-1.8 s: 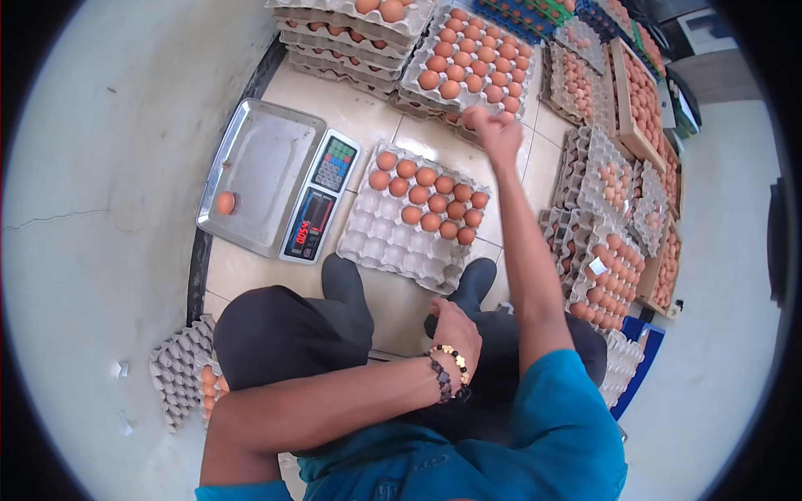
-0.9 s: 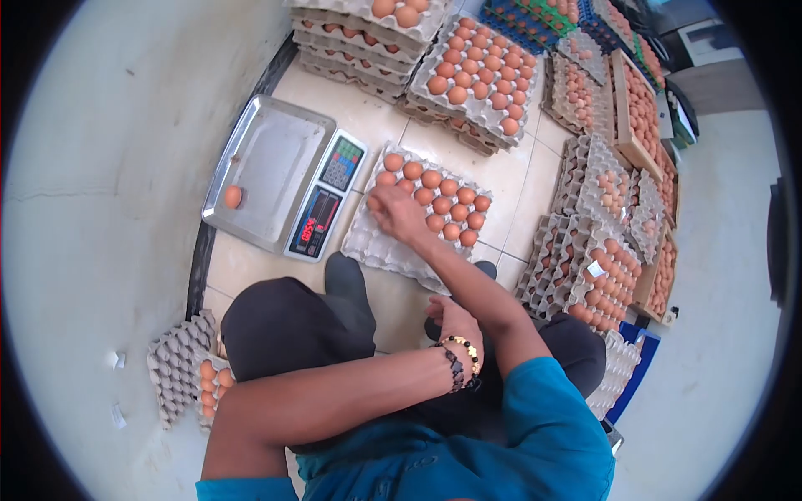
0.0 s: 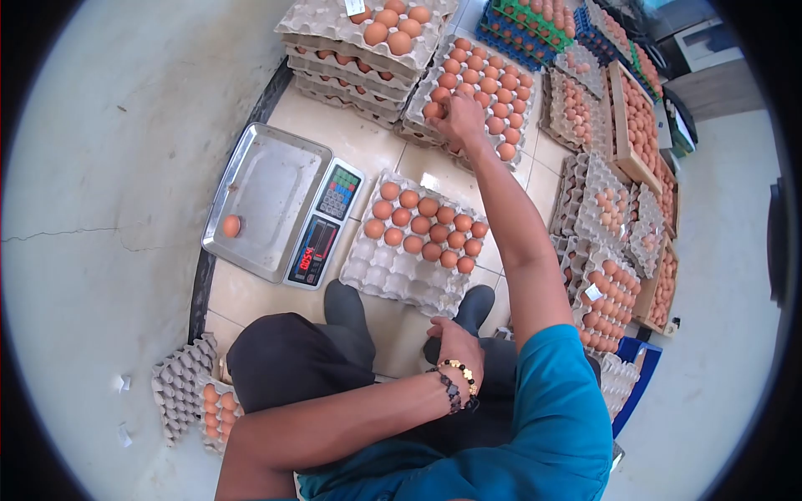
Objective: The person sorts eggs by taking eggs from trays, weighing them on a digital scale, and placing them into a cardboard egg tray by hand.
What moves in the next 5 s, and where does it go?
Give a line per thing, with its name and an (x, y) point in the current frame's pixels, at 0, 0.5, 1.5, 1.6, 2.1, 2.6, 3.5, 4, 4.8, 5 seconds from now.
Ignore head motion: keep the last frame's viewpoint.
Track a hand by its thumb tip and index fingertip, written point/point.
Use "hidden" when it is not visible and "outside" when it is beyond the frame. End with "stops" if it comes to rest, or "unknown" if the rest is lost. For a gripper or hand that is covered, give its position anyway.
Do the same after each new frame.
brown egg: (231, 225) (231, 225) (231, 225) (230, 225) (229, 224) (322, 248) (363, 248) stops
brown egg: (432, 110) (440, 95) (410, 210) (407, 223) (386, 267) (398, 263) (386, 256) stops
brown egg: (452, 122) (450, 122) (411, 238) (407, 252) (392, 297) (412, 278) (405, 271) (365, 277) (229, 453) hidden
left hand: (458, 365)/(451, 348) (458, 361)/(454, 349) (408, 337)/(430, 314) (284, 232)/(305, 221) (238, 228)/(227, 213) (324, 260)/(318, 234) (366, 258)/(369, 240) (371, 291)/(378, 263) (238, 454)/(222, 452) (251, 454)/(234, 451)
right hand: (434, 119)/(444, 109) (448, 95)/(451, 92) (426, 196)/(407, 196) (421, 223)/(399, 222) (404, 269)/(382, 268) (391, 268)/(407, 257) (416, 270)/(411, 259) (364, 277)/(370, 265) (408, 245)/(403, 253) (438, 252)/(430, 255)

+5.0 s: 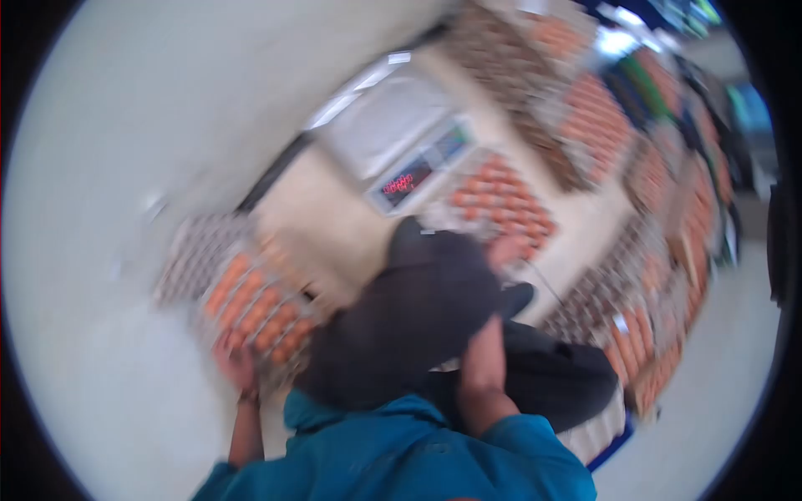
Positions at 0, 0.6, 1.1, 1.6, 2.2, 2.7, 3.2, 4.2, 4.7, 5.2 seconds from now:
brown egg: hidden (567, 129) (591, 134) (568, 175) (529, 235) (514, 235) (499, 235) (243, 246) (242, 324) (253, 336)
brown egg: (575, 121) (575, 121) (575, 121) (582, 121) (539, 213) (485, 227) stops
brown egg: (596, 175) (596, 175) (596, 175) (596, 175) (596, 175) (596, 175) (596, 175) (597, 175) (618, 180) hidden
left hand: (246, 342)/(229, 332) (277, 299)/(256, 279) (285, 262)/(292, 247) (275, 293)/(263, 274) (599, 127)/(593, 71) (625, 188)/(634, 160) (624, 188)/(631, 167) (252, 255)/(239, 229) (253, 329)/(234, 312) (263, 338)/(241, 324)
right hand: (515, 227)/(508, 228) (569, 124)/(580, 135) (601, 118)/(595, 115) (584, 121)/(583, 130) (550, 222)/(547, 207) (490, 227)/(501, 227) (516, 243)/(512, 229) (599, 174)/(603, 181) (631, 167)/(624, 167) (596, 148)/(593, 134)

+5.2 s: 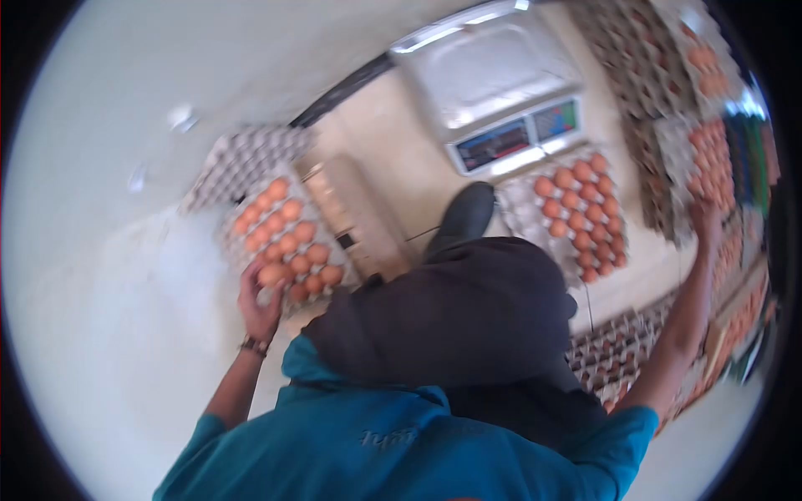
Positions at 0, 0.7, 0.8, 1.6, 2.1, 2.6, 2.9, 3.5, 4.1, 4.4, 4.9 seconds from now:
brown egg: (272, 274) (262, 288) hidden hidden hidden hidden hidden hidden hidden hidden hidden
brown egg: hidden hidden hidden hidden (656, 366) (560, 380) hidden hidden hidden hidden hidden
brown egg: hidden hidden hidden hidden hidden (700, 137) (700, 137) (700, 137) (700, 137) (706, 130) (716, 152)
brown egg: hidden hidden hidden hidden hidden (716, 176) (716, 176) (717, 166) (731, 152) (727, 163) (720, 179)
left hand: (281, 282)/(261, 261) (269, 295)/(256, 281) (277, 293)/(268, 278) (263, 285)/(249, 269) (564, 378)/(621, 300) (463, 179)/(469, 148) (246, 247)/(247, 235) (276, 235)/(268, 229) (283, 228)/(273, 223) (282, 235)/(273, 230) (264, 280)/(254, 275)
right hand: (697, 202)/(700, 185) (616, 259)/(615, 254) (608, 267)/(615, 253) (577, 258)/(582, 257) (633, 333)/(659, 291) (696, 225)/(709, 207) (699, 190)/(701, 195) (704, 161)/(712, 164) (730, 154)/(721, 146) (709, 131)/(710, 133) (720, 158)/(713, 153)

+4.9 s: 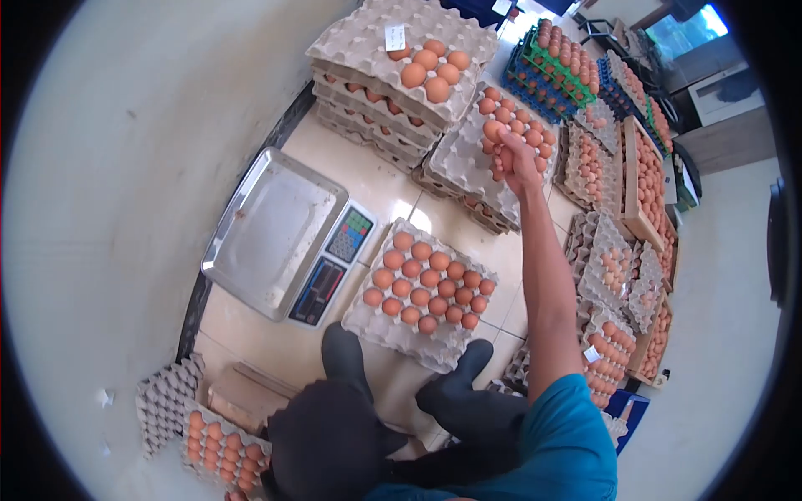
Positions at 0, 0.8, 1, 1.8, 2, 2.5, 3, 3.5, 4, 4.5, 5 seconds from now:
brown egg: (494, 130) (372, 345) (366, 330) (275, 278) (262, 265) hidden hidden hidden (269, 270) (384, 337) (445, 328)
brown egg: (504, 158) (352, 420) (353, 407) (345, 333) (354, 326) (368, 305) (272, 290) (294, 251) (287, 246) stops
left hand: (234, 485)/(226, 485) (262, 499)/(243, 496) (263, 498)/(249, 496) (285, 288)/(274, 265) (275, 271)/(261, 256) (299, 292)/(286, 261) (284, 287)/(268, 264) (291, 242)/(280, 225) (283, 280)/(272, 261) (367, 352)/(370, 332) (253, 285)/(253, 271)
right hand: (499, 132)/(492, 134) (366, 352)/(336, 354) (365, 341)/(367, 354) (367, 291)/(335, 295) (369, 304)/(347, 286) (359, 300)/(363, 282) (343, 316)/(345, 307) (357, 309)/(353, 306) (340, 323)/(336, 321) (382, 341)/(397, 331) (444, 334)/(456, 331)

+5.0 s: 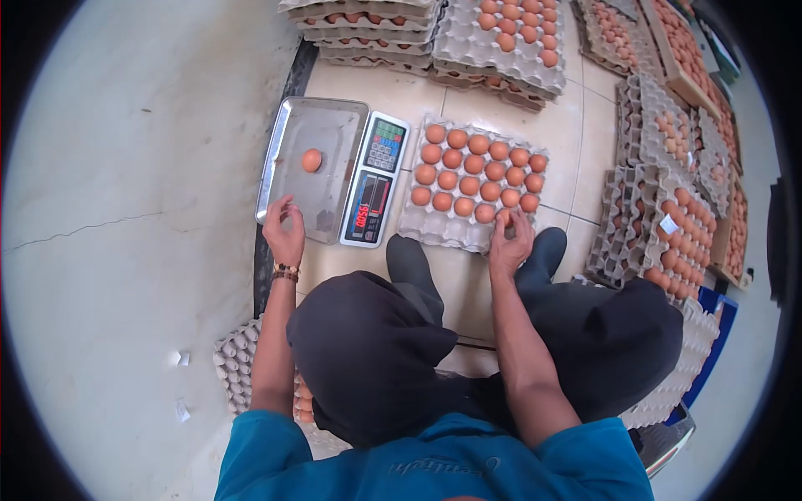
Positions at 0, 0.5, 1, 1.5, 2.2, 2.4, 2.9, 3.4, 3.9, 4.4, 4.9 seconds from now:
brown egg: (311, 160) (311, 160) (415, 226) (528, 223) stops
brown egg: (549, 58) (549, 58) (549, 58) (549, 58) (550, 57) hidden hidden hidden (362, 221) (372, 200) (339, 195)
brown egg: (505, 41) (505, 41) (505, 41) (505, 41) (505, 41) (505, 41) (506, 41) (491, 60) (321, 207) stops
left hand: (294, 209)/(291, 196) (320, 169)/(311, 147) (414, 241)/(414, 211) (380, 241)/(375, 218) (322, 244)/(316, 227) (328, 254)/(320, 236) (331, 253)/(323, 235) (342, 219)/(334, 199) (332, 206)/(320, 191) (344, 206)/(331, 183) (324, 218)/(326, 213)
right hand: (501, 218)/(512, 213) (487, 225)/(491, 217) (407, 229)/(415, 212) (519, 223)/(539, 222) (546, 59)/(560, 60) (544, 52)/(559, 56) (517, 32)/(525, 41) (499, 46)/(490, 59) (355, 201)/(351, 212) (362, 209)/(372, 189) (448, 63)/(453, 62)

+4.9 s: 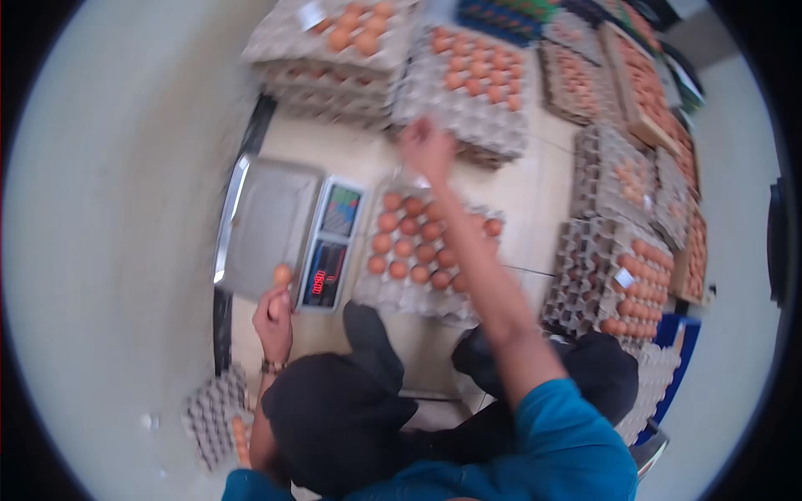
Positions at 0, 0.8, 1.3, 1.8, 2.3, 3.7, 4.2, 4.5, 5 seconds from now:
brown egg: (296, 268) (253, 257) (252, 265) (252, 265) (252, 265) (248, 282) (243, 485) (266, 500) (276, 492)
brown egg: (282, 274) (282, 274) (281, 275) (249, 369) (250, 475) hidden (249, 462) stops
brown egg: (454, 80) (447, 70) (434, 237) hidden hidden (408, 294) (398, 305) (362, 293) (257, 300)
left hand: (284, 294)/(285, 288) (263, 259)/(248, 246) (277, 282)/(269, 266) (254, 384)/(233, 372) (250, 479)/(240, 482) (259, 290)/(244, 272) (236, 489)/(235, 476) outside/(255, 492) (274, 492)/(267, 493)
right hand: (409, 132)/(414, 130) (452, 75)/(452, 65) (445, 225)/(426, 218) (402, 271)/(375, 269) (378, 303)/(357, 298) (413, 291)/(412, 279) (387, 306)/(406, 294) (357, 295)/(362, 281) (266, 298)/(252, 288)

